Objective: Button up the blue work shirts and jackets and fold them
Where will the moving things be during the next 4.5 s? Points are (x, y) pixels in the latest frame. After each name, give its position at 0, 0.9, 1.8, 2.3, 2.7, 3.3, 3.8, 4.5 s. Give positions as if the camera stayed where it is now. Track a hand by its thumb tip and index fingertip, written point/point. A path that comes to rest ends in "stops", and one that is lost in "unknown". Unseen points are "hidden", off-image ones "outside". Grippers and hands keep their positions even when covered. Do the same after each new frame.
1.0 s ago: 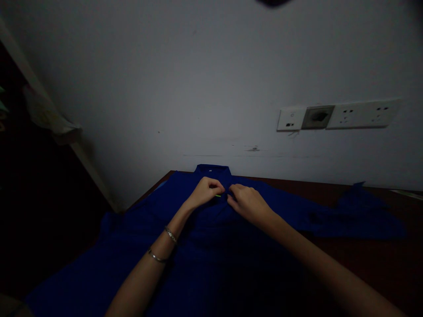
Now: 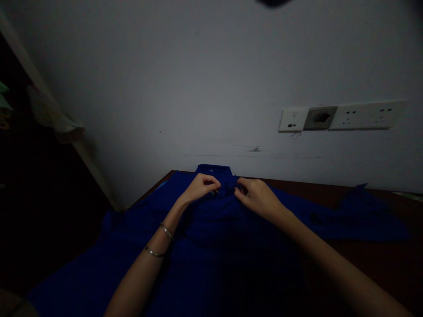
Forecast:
blue work shirt with reflective stripes: (215, 242) (216, 243) (201, 251) (203, 243) (203, 243) (203, 243) (203, 243) (206, 238)
left hand: (220, 186)/(221, 188) (226, 189)/(225, 187) (124, 169)/(121, 164) (183, 225)/(184, 224) (193, 236)/(199, 227) (206, 215)/(206, 214) (221, 189)/(222, 195) (221, 190)/(220, 196)
right hand: (238, 189)/(238, 193) (235, 183)/(230, 186) (240, 190)/(238, 191) (240, 208)/(238, 202) (241, 208)/(239, 200) (238, 209)/(233, 203) (235, 202)/(233, 205) (235, 203)/(233, 203)

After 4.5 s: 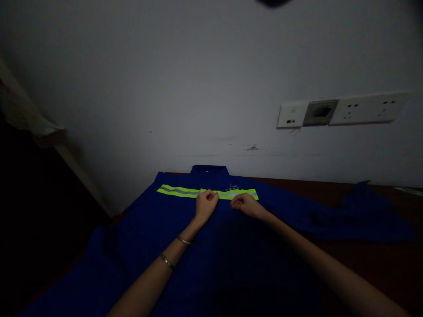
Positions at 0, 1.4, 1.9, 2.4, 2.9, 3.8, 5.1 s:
left hand: (218, 194)/(217, 201) (227, 211)/(228, 210) (227, 210)/(226, 212) (227, 210)/(226, 211) (229, 212)/(229, 210) (219, 201)/(214, 206) (222, 197)/(218, 200)

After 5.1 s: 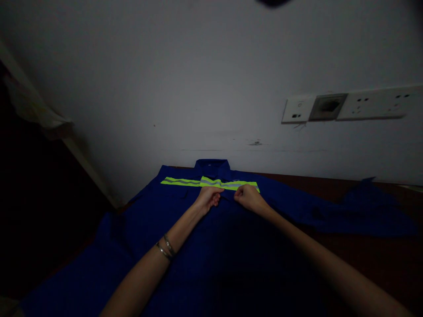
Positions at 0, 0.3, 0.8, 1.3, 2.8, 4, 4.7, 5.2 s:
left hand: (224, 190)/(220, 193) (220, 192)/(216, 197) (230, 200)/(233, 194) (228, 198)/(231, 200) (231, 203)/(233, 197) (228, 198)/(230, 197) (226, 191)/(231, 191) (226, 189)/(230, 189)
right hand: (238, 198)/(235, 199) (238, 196)/(236, 197) (238, 198)/(236, 199) (238, 198)/(235, 199) (237, 196)/(236, 197) (236, 193)/(233, 196) (232, 190)/(231, 190) (232, 192)/(229, 190)

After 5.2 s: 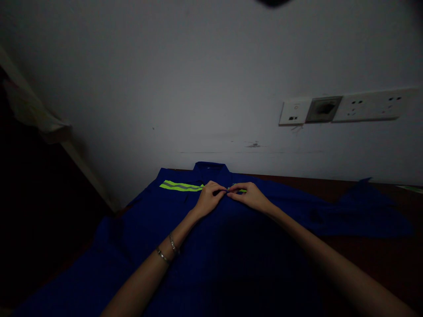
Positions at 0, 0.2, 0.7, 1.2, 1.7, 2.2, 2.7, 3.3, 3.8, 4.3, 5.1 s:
left hand: (225, 191)/(228, 192) (225, 191)/(228, 191) (225, 190)/(227, 190) (222, 189)/(223, 189) (229, 197)/(231, 198) (228, 198)/(231, 201) (232, 201)/(235, 202) (174, 193)/(177, 191) (162, 198)/(165, 194) unknown
right hand: (230, 195)/(228, 193) (232, 195)/(228, 192) (233, 194)/(227, 191) (233, 194)/(230, 194) (234, 195)/(230, 195) (232, 194)/(230, 198) (237, 190)/(236, 193) (222, 193)/(224, 196) (180, 189)/(178, 190) (174, 197)/(172, 200) (173, 194)/(173, 194)

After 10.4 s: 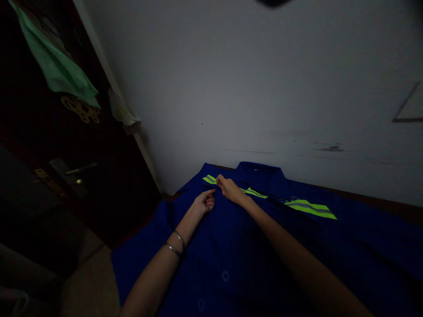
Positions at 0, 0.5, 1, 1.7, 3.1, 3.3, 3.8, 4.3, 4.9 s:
left hand: (214, 190)/(212, 192) (213, 190)/(214, 191) (214, 192)/(212, 193) (215, 193)/(213, 192) (217, 188)/(212, 192) (217, 188)/(212, 193) (218, 193)/(216, 194) (197, 187)/(197, 185) (231, 190)/(234, 191)
right hand: (222, 186)/(216, 184) (221, 186)/(216, 184) (222, 186)/(216, 184) (221, 185)/(216, 184) (221, 184)/(218, 177) (221, 184)/(220, 177) (226, 178)/(224, 175) (228, 179)/(224, 177) (265, 202)/(258, 203)

